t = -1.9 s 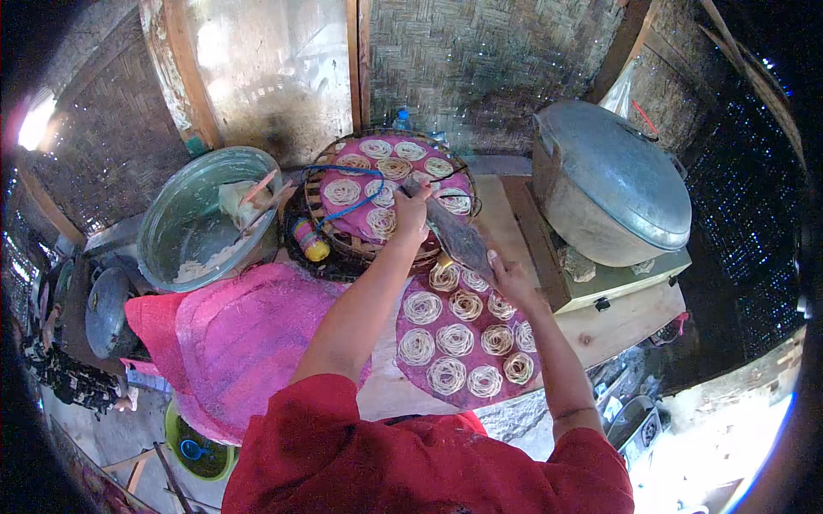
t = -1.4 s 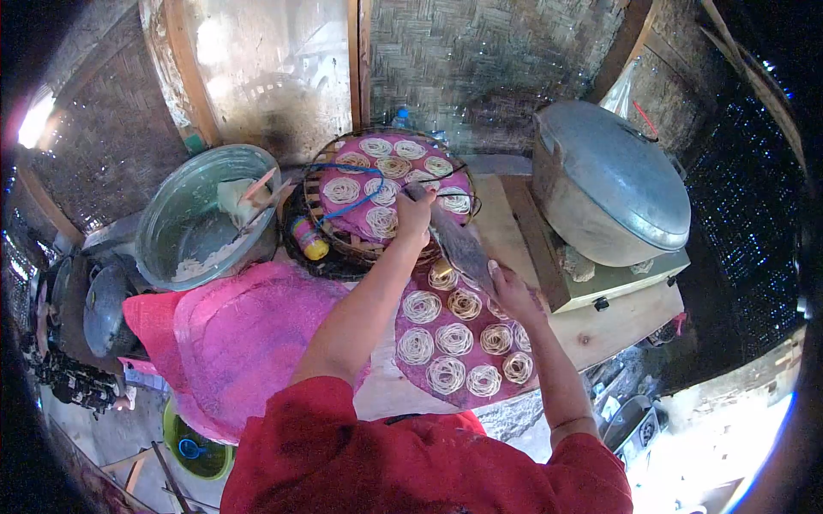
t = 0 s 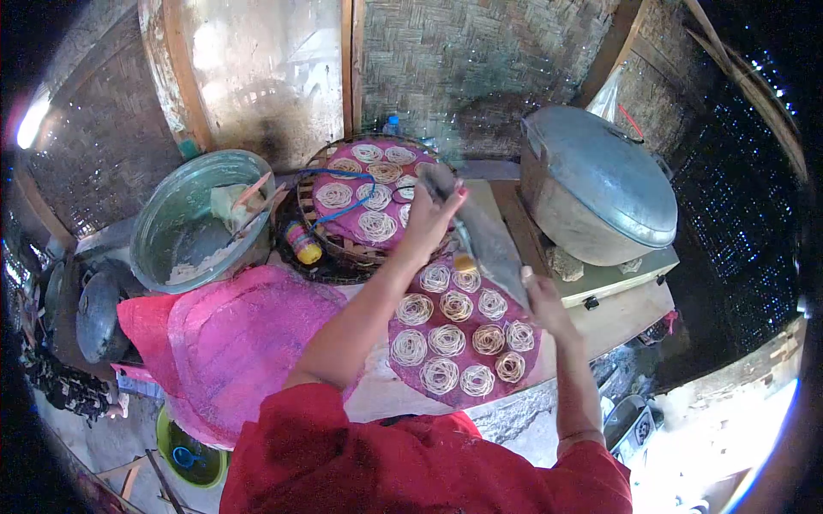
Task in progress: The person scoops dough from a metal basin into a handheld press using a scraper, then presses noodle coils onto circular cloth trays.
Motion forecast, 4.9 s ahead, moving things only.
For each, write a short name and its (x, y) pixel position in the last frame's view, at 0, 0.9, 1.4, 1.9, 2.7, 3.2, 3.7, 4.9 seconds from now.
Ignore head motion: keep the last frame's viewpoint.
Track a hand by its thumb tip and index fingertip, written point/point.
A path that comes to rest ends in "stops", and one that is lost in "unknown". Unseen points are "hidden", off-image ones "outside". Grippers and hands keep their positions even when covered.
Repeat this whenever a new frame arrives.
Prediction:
wooden press handle with brass barrel: (468, 257) (356, 336) (228, 352) (103, 396) (152, 374) (130, 304) (206, 270) (183, 278)
wooden press handle with white plunger: (489, 244) (402, 352) (341, 258) (159, 336) stops
long metal dough scraper: (252, 221) (252, 221) (252, 221) (252, 221) (214, 260) (219, 201) (250, 199) (225, 238)
left hand: (466, 197)/(446, 181) (387, 395)/(392, 376) (245, 340)/(240, 316) (102, 364)/(87, 356) (158, 345)/(157, 342) (148, 299)/(137, 295) (222, 282)/(203, 248) (210, 277)/(189, 248)
right hand: (522, 273)/(519, 298) (343, 459)/(299, 422) (481, 154)/(465, 144) (244, 221)/(243, 214) (210, 250)/(215, 247) (232, 178)/(233, 178) (255, 139)/(250, 126) (254, 283)/(213, 236)

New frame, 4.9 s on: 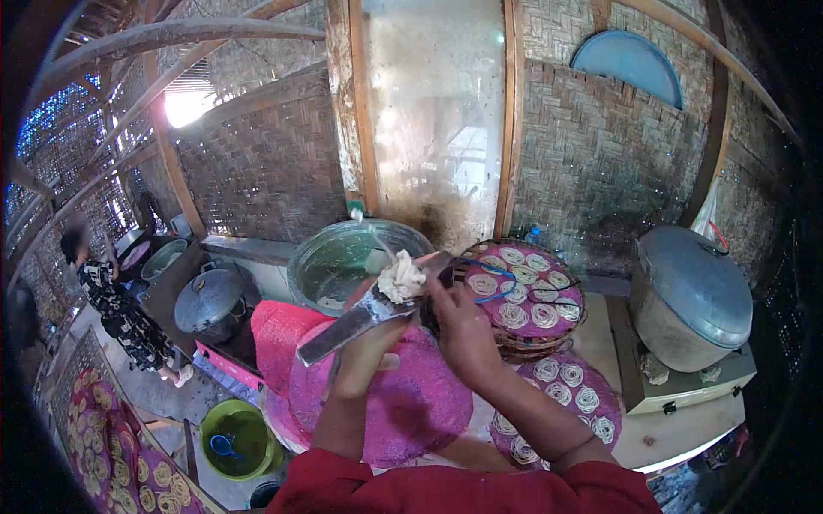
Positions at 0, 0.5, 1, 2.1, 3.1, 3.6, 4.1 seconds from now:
wooden press handle with brass barrel: (390, 298) (371, 297) (400, 321) (409, 314) (362, 277) (306, 318) (300, 325)
long metal dough scraper: (418, 285) (419, 310) (423, 300) (428, 300) (384, 302) (378, 298) (406, 290)
left hand: (414, 304)/(401, 280) (384, 303)/(375, 283) (396, 315)/(392, 299) (426, 322)/(415, 298) (377, 287)/(362, 273) (333, 320)/(320, 312) (321, 332)/(319, 331)
right hand: (447, 317)/(434, 277) (452, 340)/(440, 314) (452, 308)/(444, 294) (465, 308)/(453, 295) (443, 315)/(418, 293) (399, 288)/(402, 290) (469, 395)/(467, 376)

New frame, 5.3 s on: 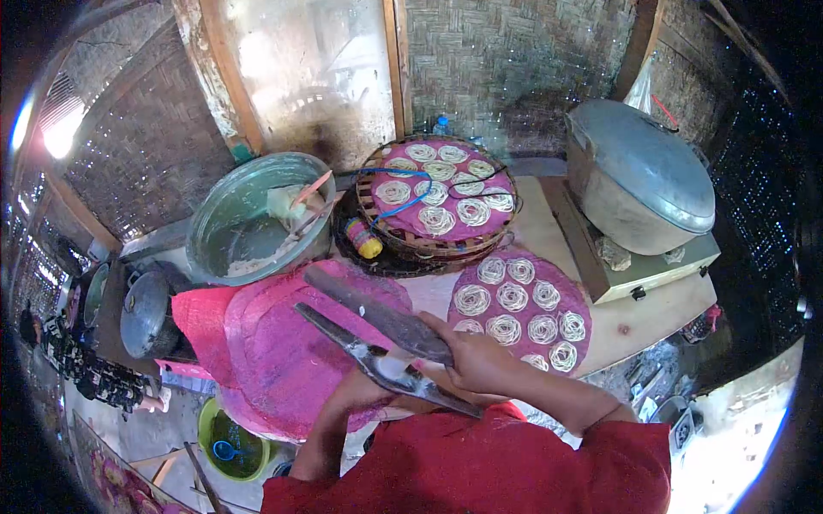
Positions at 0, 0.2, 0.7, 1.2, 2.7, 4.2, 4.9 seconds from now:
wooden press handle with brass barrel: (390, 371) (365, 379) (314, 368) (349, 370) (313, 368) (357, 365) (518, 303)
wooden press handle with white plunger: (399, 328) (380, 336) (305, 329) (342, 334) (304, 329) (364, 322) (495, 314)
round pink cloth tray: (321, 350) (321, 350) (321, 350) (321, 350) (326, 346) (515, 320) (530, 323)
left hand: (411, 382)/(413, 362) (382, 394)/(379, 386) (323, 384)/(308, 385) (300, 386)/(300, 341) (292, 380)/(295, 384) (363, 375)/(349, 359) (457, 221)/(434, 203)
right hand: (428, 372)/(426, 313) (406, 372)/(405, 322) (411, 388)/(408, 384) (410, 400)/(406, 395) (396, 324)/(404, 317) (579, 305)/(588, 294) (516, 396)/(543, 328)

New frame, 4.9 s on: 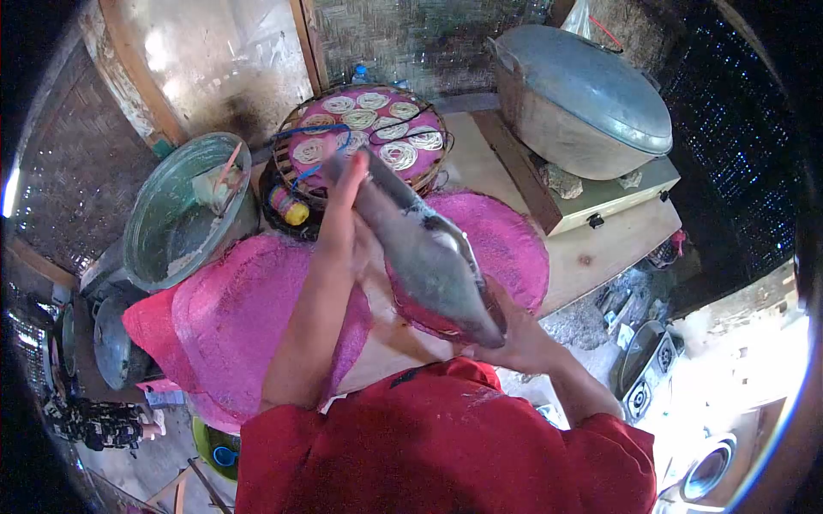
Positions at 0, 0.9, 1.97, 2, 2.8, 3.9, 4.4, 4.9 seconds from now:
wooden press handle with brass barrel: (450, 247) (436, 295) (414, 285) (412, 287) (480, 290) (478, 288) (526, 286) (543, 288)
wooden press handle with white plunger: (424, 263) (456, 271) (424, 264) (424, 266) (500, 269) (494, 274) (543, 273) (560, 273)
left hand: (355, 164)/(339, 151) (392, 178)/(388, 192) (372, 185)/(360, 199) (370, 186)/(358, 199) (449, 186)/(444, 188) (454, 194)/(440, 190) (503, 198)/(487, 197) (523, 194)/(508, 193)
right hand: (466, 354)/(486, 272) (498, 337)/(490, 339) (466, 325)/(458, 315) (466, 327)/(456, 319) (537, 325)/(534, 348) (525, 329)/(529, 334) (576, 305)/(570, 334) (592, 311)/(588, 338)

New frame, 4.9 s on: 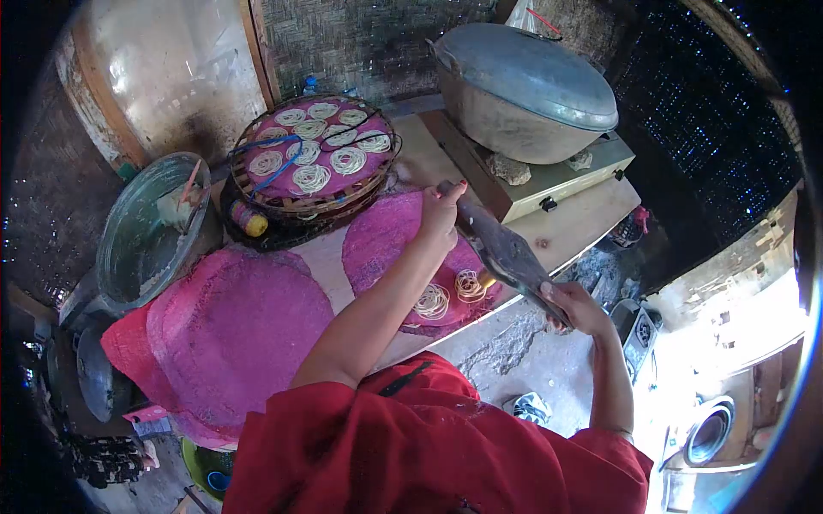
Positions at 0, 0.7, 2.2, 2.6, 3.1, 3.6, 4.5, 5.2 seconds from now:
wooden press handle with brass barrel: (495, 270) (486, 268) (446, 246) (439, 244) (405, 243) (402, 242) (407, 234) (282, 259)
wooden press handle with white plunger: (511, 253) (500, 256) (456, 228) (448, 230) (414, 227) (410, 224) (416, 219) (301, 242)
left hand: (466, 182)/(452, 183) (461, 190)/(447, 194) (403, 166)/(400, 166) (401, 171)/(399, 168) (365, 178)/(362, 177) (353, 179)/(346, 178) (366, 177)/(357, 176) (198, 192)/(196, 194)
right hand: (546, 285)/(548, 313) (532, 287)/(538, 311) (502, 246)/(509, 278) (485, 247)/(493, 272) (457, 232)/(461, 252) (450, 230)/(457, 246) (454, 228)/(465, 245) (409, 227)/(406, 235)

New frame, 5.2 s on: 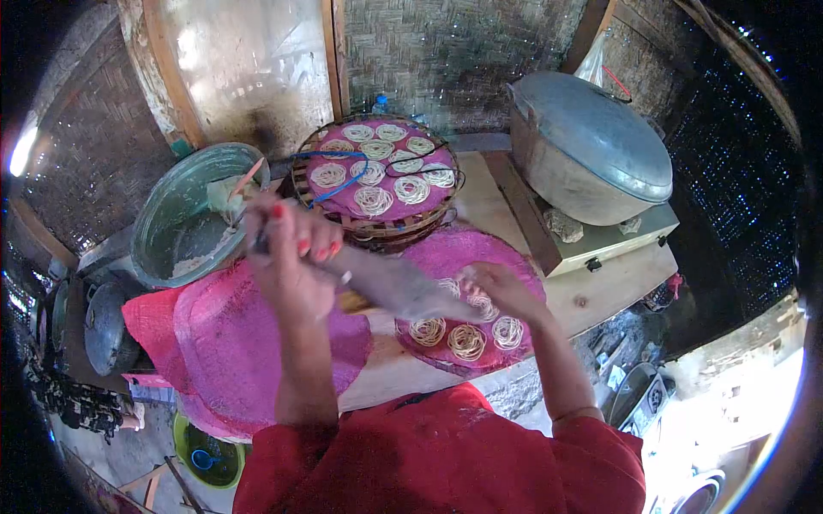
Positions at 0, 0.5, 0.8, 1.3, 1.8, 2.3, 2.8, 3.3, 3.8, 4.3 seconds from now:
wooden press handle with brass barrel: (360, 296) (266, 315) (265, 306) (256, 304) (255, 315) (315, 346) (412, 381) (400, 324) (261, 265) (163, 298)
wooden press handle with white plunger: (383, 283) (283, 324) (282, 319) (276, 317) (273, 319) (318, 328) (377, 356) (375, 254) (401, 181) (234, 304)
left hand: (281, 210)/(277, 209) (255, 263)/(242, 266) (251, 245)/(241, 250) (232, 241)/(224, 247) (220, 251)/(220, 255) (249, 278)/(255, 255) (403, 378)/(410, 361) (386, 332)/(396, 306) (303, 248)/(292, 216) (188, 302)/(165, 282)
right hand: (468, 273)/(461, 278) (459, 298)/(448, 289) (459, 296)/(448, 289) (460, 291)/(449, 281) (472, 292)/(467, 282) (371, 364)/(378, 341) (415, 307)/(414, 303) (337, 255)/(320, 201) (523, 174)/(516, 172) (461, 289)/(468, 273)

